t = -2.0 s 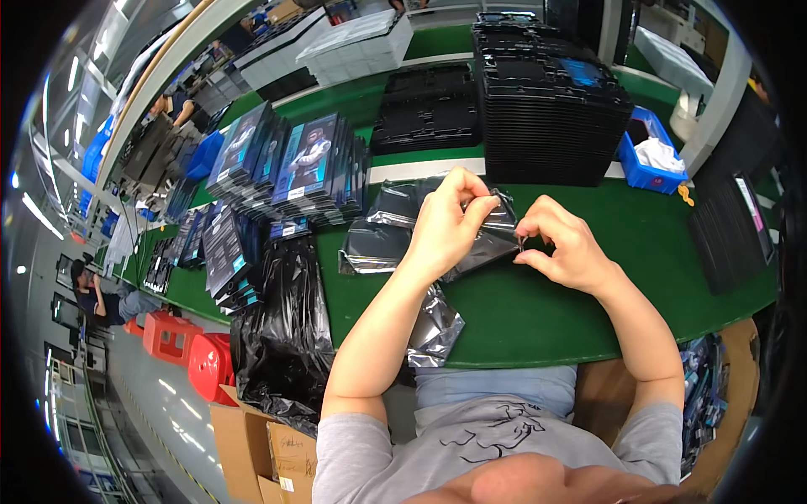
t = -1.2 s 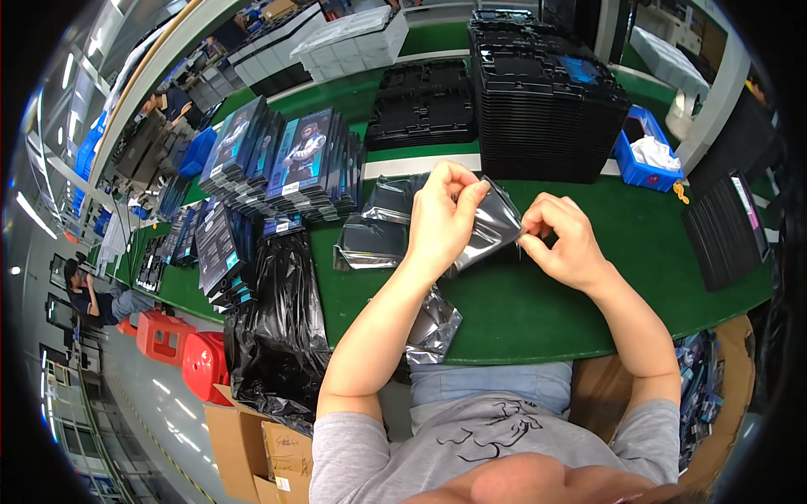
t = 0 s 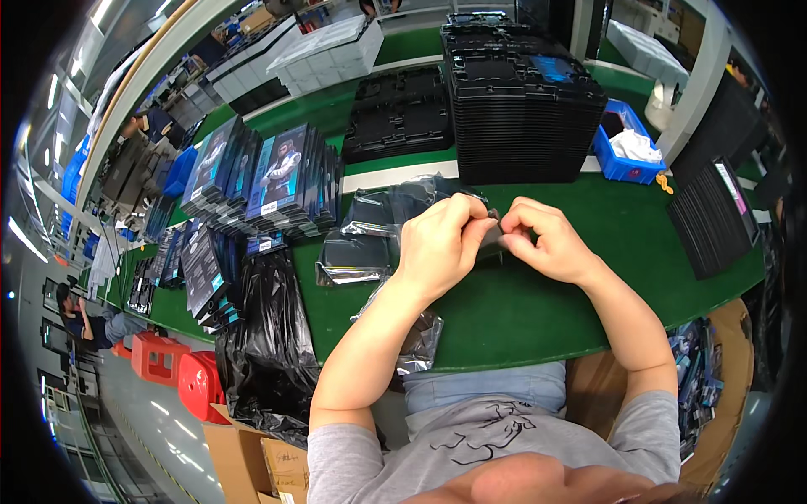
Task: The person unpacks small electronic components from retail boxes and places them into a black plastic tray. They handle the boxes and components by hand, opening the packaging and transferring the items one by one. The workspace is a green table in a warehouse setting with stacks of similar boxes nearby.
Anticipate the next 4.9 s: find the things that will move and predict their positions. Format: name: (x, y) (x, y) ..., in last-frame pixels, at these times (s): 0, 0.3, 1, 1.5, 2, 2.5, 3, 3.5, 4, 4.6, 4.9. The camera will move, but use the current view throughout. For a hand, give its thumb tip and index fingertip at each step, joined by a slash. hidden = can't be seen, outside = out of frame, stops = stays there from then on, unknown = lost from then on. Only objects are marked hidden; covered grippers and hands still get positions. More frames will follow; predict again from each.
silver anti-static bag: (482, 239) (470, 229) (475, 228) (469, 228) (388, 177) (312, 223) (411, 298) (398, 283) (412, 349) (295, 412) hidden
black phone screen: (487, 237) (527, 188) (486, 32) (466, 48) (486, 64) stops
silver anti-static bag: (416, 338) (416, 338) (416, 338) (416, 338) (416, 338) (416, 338) (416, 338) (398, 376) (394, 406) (300, 419) hidden
left hand: (486, 219)/(476, 215) (473, 203)/(459, 201) (477, 205)/(465, 203) (478, 208)/(467, 206) (347, 163)/(337, 166) (238, 194)/(247, 188) (397, 271)/(373, 247) (372, 252)/(361, 240) (385, 365)/(381, 362) (270, 412)/(256, 422) (247, 387)/(222, 393)
right hand: (504, 239)/(508, 234) (558, 173)/(560, 177) (507, 9)/(508, 4) (444, 39)/(464, 25) (483, 174)/(490, 159) (483, 216)/(473, 188) (486, 210)/(482, 191) (456, 365)/(437, 339) (446, 339)/(434, 350) (442, 296)/(429, 280) (444, 274)/(432, 251)

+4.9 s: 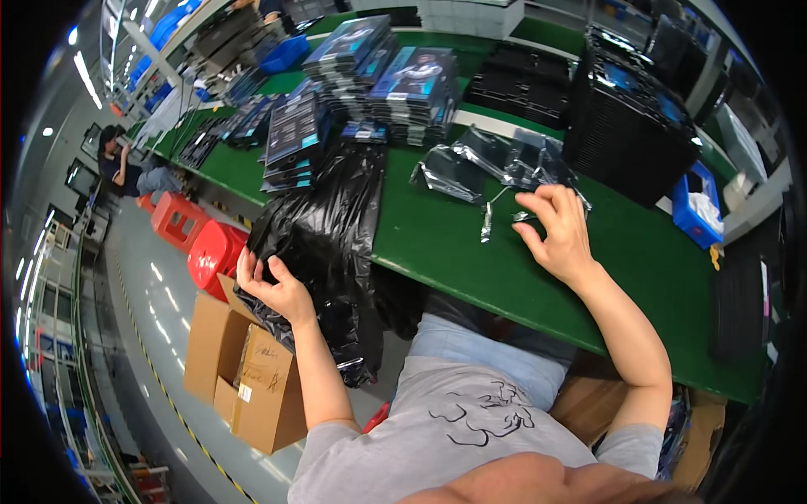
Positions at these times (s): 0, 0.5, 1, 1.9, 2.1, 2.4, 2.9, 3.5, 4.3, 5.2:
bunch of empty anti-static bags: (496, 164) (509, 157) (516, 168) (543, 180) (543, 181) (507, 163) (286, 199) hidden hidden hidden
small torn plastic scrap: (521, 217) (521, 217) (521, 217) (521, 217) (521, 217) (521, 217) (521, 217) (521, 217) (540, 209) (313, 214)
left hand: (279, 257)/(251, 253) (479, 242)/(487, 150) (485, 215)/(490, 158) (526, 202)/(529, 184) (516, 194)/(522, 186) (470, 175)/(483, 163) (280, 227)/(272, 219) (332, 303)/(303, 286) (518, 214)/(523, 194) (311, 220)/(312, 215)
right hand: (521, 227)/(524, 200) (527, 229)/(545, 165) (516, 226)/(533, 171) (554, 202)/(546, 186) (546, 206)/(540, 189) (564, 193)/(573, 170) (584, 214)/(585, 208) (539, 216)/(543, 196) (535, 212)/(539, 201) (577, 182)/(578, 174)

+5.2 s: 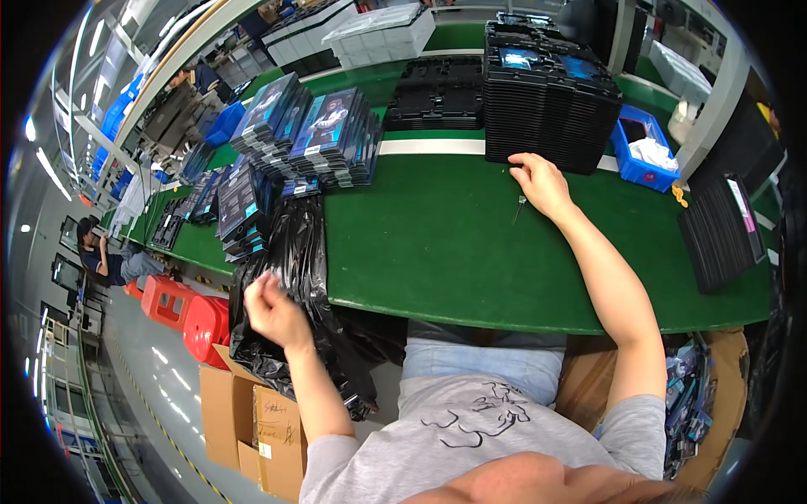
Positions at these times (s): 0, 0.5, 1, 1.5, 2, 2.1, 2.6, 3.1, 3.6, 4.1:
left hand: (270, 281)/(270, 276) (306, 343)/(295, 343) (280, 328)/(278, 326) (275, 311)/(272, 310) (258, 318)/(256, 318) (256, 318)/(255, 318) (262, 327)/(257, 326) (267, 280)/(218, 272) (279, 244)/(215, 234) (272, 223)/(206, 224)
right hand: (509, 174)/(508, 166) (505, 169)/(511, 170) (518, 203)/(522, 196) (502, 171)/(506, 166) (325, 266)/(330, 259) (289, 306)/(292, 298) (313, 327)/(301, 329) (413, 236)/(400, 232) (441, 222)/(436, 218) (438, 230)/(435, 226)

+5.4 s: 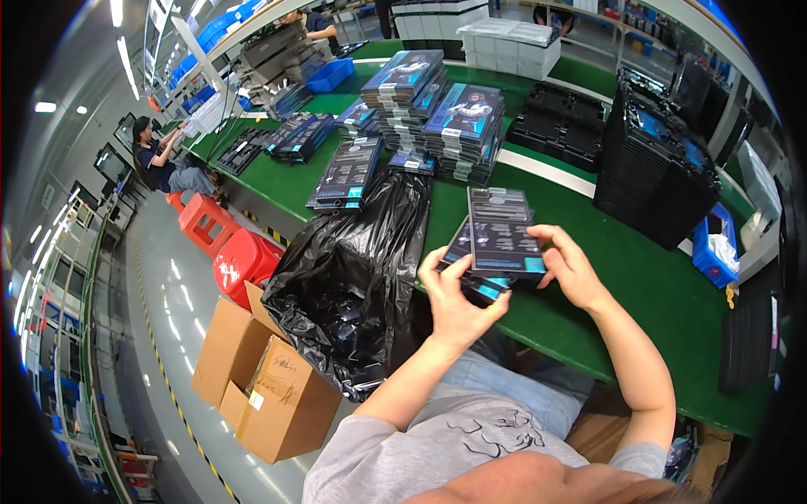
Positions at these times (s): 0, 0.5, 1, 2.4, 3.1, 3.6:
stack of black and blue retail boxes: (498, 242) (552, 227) (567, 223) stops
small stack of black and blue retail boxes: (349, 170) (349, 170) (350, 165) (472, 218) (571, 222) (585, 236)
black and blue retail box: (349, 165) (349, 165) (350, 160) (475, 213) (585, 215) (608, 231)
left hand: (501, 292)/(466, 254) (566, 334)/(573, 282) (368, 171)/(327, 151) (459, 264)/(449, 189) (568, 225)/(543, 183) (543, 263)/(609, 207)
right hand: (546, 251)/(530, 226) (579, 216)/(576, 204) (581, 208)/(577, 204) (581, 216)/(583, 208) (601, 205)/(594, 195) (628, 211)/(611, 207)

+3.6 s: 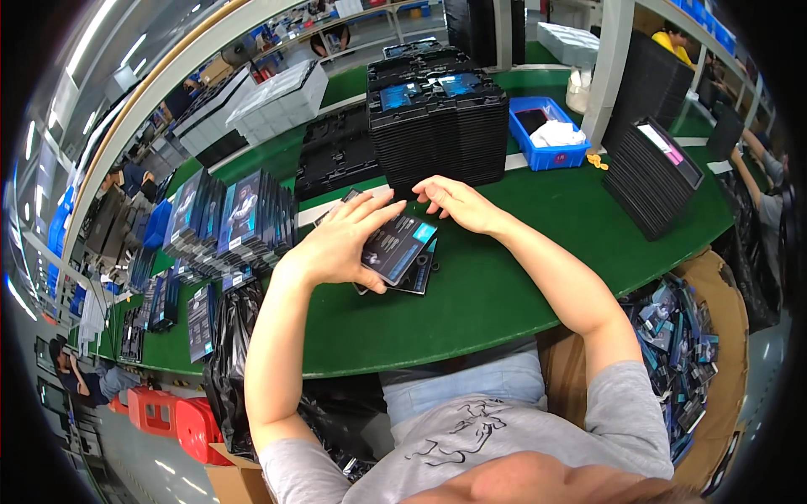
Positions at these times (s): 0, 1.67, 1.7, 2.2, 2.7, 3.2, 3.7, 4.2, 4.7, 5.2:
small stack of black and blue retail boxes: (391, 244) (371, 227) stops
black and blue retail box: (388, 237) (376, 298) (377, 298) (388, 299) (386, 307) (389, 314) (380, 310) (383, 322) (382, 321) (381, 310)
left hand: (376, 291)/(398, 202) (416, 355)/(410, 248) (416, 355)/(411, 250) (423, 348)/(415, 256) (420, 354)/(417, 264) (419, 357)/(423, 269) (419, 348)/(419, 260) (423, 369)/(433, 267) (420, 367)/(434, 268) (425, 355)/(422, 248)
right hand: (424, 187)/(413, 192) (423, 299)/(411, 274) (425, 302)/(411, 277) (436, 302)/(427, 278) (436, 306)/(423, 292) (440, 314)/(432, 303) (437, 306)/(426, 289) (440, 320)/(434, 314) (442, 319)/(435, 309) (440, 318)/(428, 308)

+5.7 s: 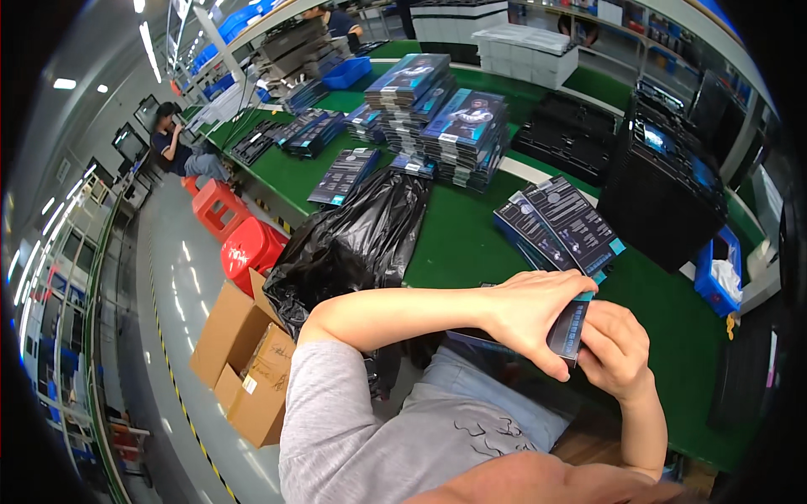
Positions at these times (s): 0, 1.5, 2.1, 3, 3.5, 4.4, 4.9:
black and blue retail box: (536, 328) (537, 342) (520, 370) (515, 346) (515, 331) (508, 296) (501, 280)
left hand: (553, 376)/(590, 286) (545, 400)/(581, 305) (521, 426)/(568, 331) (509, 408)/(567, 311) (514, 393)/(564, 297) (521, 347)/(563, 260) (529, 318)/(562, 248)
right hand: (572, 345)/(579, 325) (593, 340)/(587, 323) (561, 376)/(551, 375) (542, 383)/(536, 377) (535, 389)/(540, 363) (551, 341)/(543, 330) (541, 330)/(542, 317)

